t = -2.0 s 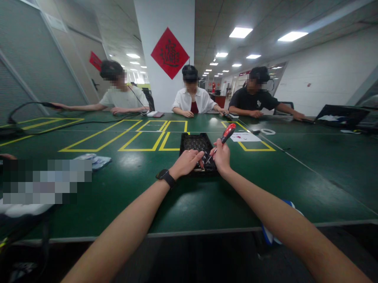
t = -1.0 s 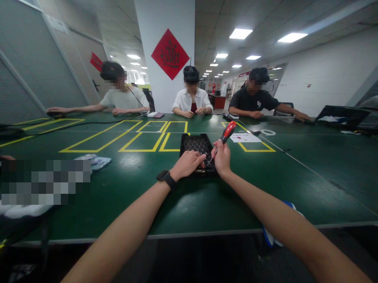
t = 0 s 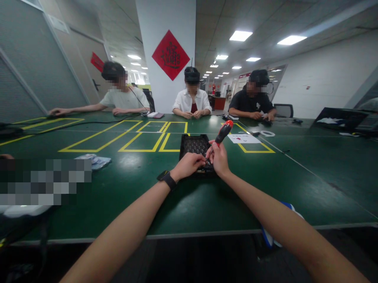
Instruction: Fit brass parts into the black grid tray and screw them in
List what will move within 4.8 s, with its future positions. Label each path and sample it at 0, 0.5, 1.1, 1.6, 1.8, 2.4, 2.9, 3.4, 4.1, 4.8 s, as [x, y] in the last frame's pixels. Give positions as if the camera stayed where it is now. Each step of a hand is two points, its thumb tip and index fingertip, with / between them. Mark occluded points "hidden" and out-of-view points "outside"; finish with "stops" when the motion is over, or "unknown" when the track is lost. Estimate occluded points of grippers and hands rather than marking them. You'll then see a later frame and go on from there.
red and black screwdriver: [221, 137] [218, 136] [219, 137] [218, 137] [217, 137] [215, 136] [213, 136] [210, 135] [212, 135] [213, 135]

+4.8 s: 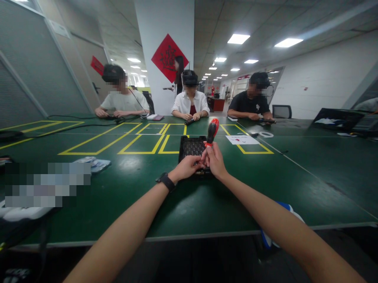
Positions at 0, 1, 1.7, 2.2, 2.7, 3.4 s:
left hand: [204, 166]/[204, 167] [205, 167]/[201, 167] [205, 167]/[201, 166] [205, 168]/[201, 166] [206, 168]/[202, 167] [204, 156]/[202, 158]

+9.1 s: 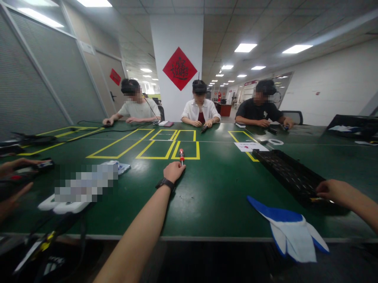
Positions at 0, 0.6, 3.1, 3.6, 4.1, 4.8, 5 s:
red and black screwdriver: [182, 156] [183, 157] [182, 157] [181, 155] [178, 152] [221, 146] [233, 151]
black grid tray: [290, 175] [293, 175] [292, 176] [291, 177] [230, 171] [204, 171] [204, 171]
brass part: [323, 200] [325, 201] [307, 175] [202, 168] stops
left hand: [185, 165]/[181, 171] [185, 165]/[181, 171] [185, 165]/[181, 171] [187, 165]/[181, 168] [181, 164]/[180, 167] [202, 161]/[197, 162] [199, 158]/[197, 158]
right hand: [318, 193]/[318, 194] [317, 191]/[319, 191] [306, 175]/[305, 180] [310, 175]/[310, 178] [246, 169]/[247, 174] [214, 153]/[212, 147] [227, 148]/[221, 152]

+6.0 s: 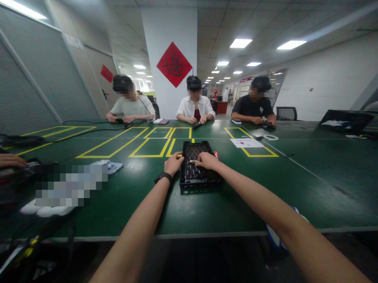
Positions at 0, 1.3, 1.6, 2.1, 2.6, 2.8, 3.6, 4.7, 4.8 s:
brass part: [196, 162] [196, 175] stops
right hand: [195, 165]/[198, 163] [200, 178]/[198, 175] stops

